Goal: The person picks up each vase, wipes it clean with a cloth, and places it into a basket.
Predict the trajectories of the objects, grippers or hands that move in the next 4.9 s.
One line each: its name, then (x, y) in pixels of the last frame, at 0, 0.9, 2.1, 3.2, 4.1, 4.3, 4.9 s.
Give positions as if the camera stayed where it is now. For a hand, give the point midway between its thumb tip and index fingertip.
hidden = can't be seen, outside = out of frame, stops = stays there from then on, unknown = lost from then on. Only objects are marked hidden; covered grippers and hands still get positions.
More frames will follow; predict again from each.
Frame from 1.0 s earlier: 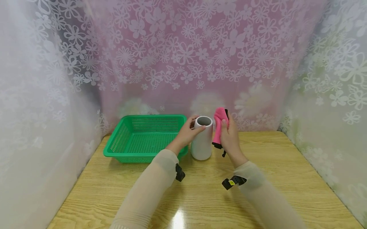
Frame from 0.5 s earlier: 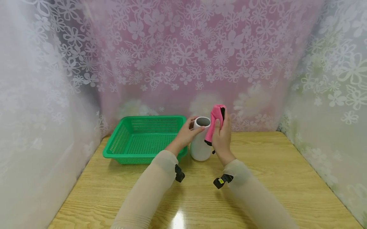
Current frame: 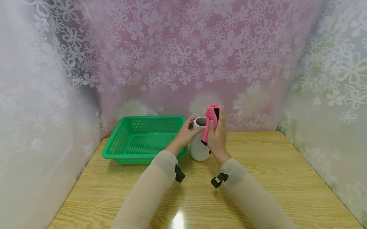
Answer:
pink cloth with black trim: (210, 124) (210, 126) (211, 140) (211, 147) (215, 147) (217, 144) (221, 132)
right hand: (219, 114) (220, 118) (221, 129) (219, 138) (222, 137) (224, 133) (231, 119)

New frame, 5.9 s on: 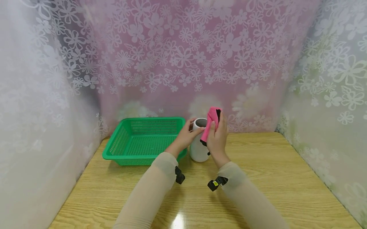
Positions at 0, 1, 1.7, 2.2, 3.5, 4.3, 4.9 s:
pink cloth with black trim: (211, 125) (209, 126) (210, 135) (211, 143) (212, 148) (217, 141) (219, 134)
right hand: (221, 116) (220, 117) (221, 124) (220, 132) (219, 140) (226, 131) (228, 121)

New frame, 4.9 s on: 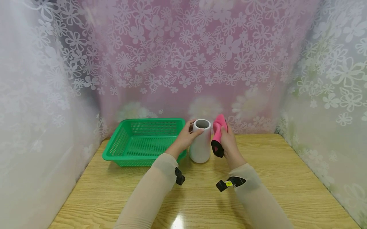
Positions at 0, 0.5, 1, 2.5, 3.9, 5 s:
pink cloth with black trim: (218, 135) (217, 129) (213, 125) (210, 129) (211, 146) (211, 151)
right hand: (228, 122) (227, 116) (223, 115) (221, 121) (220, 138) (218, 142)

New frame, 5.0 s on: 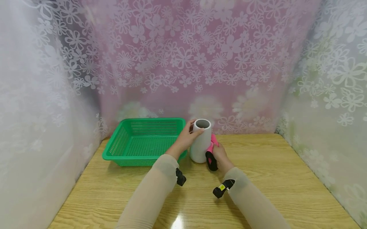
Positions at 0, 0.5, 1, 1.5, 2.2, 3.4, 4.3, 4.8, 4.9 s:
pink cloth with black trim: (212, 151) (212, 152) (214, 152) (216, 151) (219, 145) (221, 132) (217, 129) (211, 128) (211, 128)
right hand: (219, 141) (218, 143) (220, 143) (223, 141) (226, 134) (231, 121) (226, 119) (218, 118) (218, 119)

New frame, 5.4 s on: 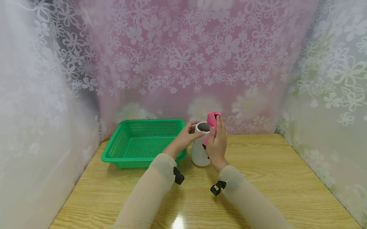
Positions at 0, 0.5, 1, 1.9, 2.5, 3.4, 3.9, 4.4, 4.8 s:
pink cloth with black trim: (211, 128) (212, 130) (212, 135) (211, 149) (212, 151) (212, 154) (218, 147) (220, 136) (219, 130)
right hand: (219, 121) (221, 122) (222, 125) (220, 136) unknown

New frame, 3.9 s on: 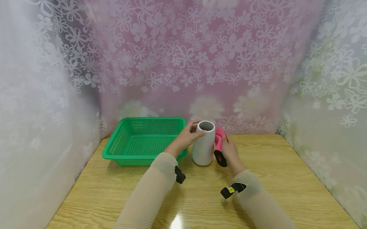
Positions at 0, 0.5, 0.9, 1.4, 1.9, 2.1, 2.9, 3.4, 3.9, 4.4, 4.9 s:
pink cloth with black trim: (220, 146) (222, 135) (221, 129) (217, 127) (213, 127) (212, 127) (213, 130) (214, 134) (214, 143) (212, 149) (213, 151)
right hand: (228, 133) (231, 121) (230, 114) (225, 116) (219, 119) (218, 120) (222, 122) (225, 125) (224, 134) (222, 138) (222, 141)

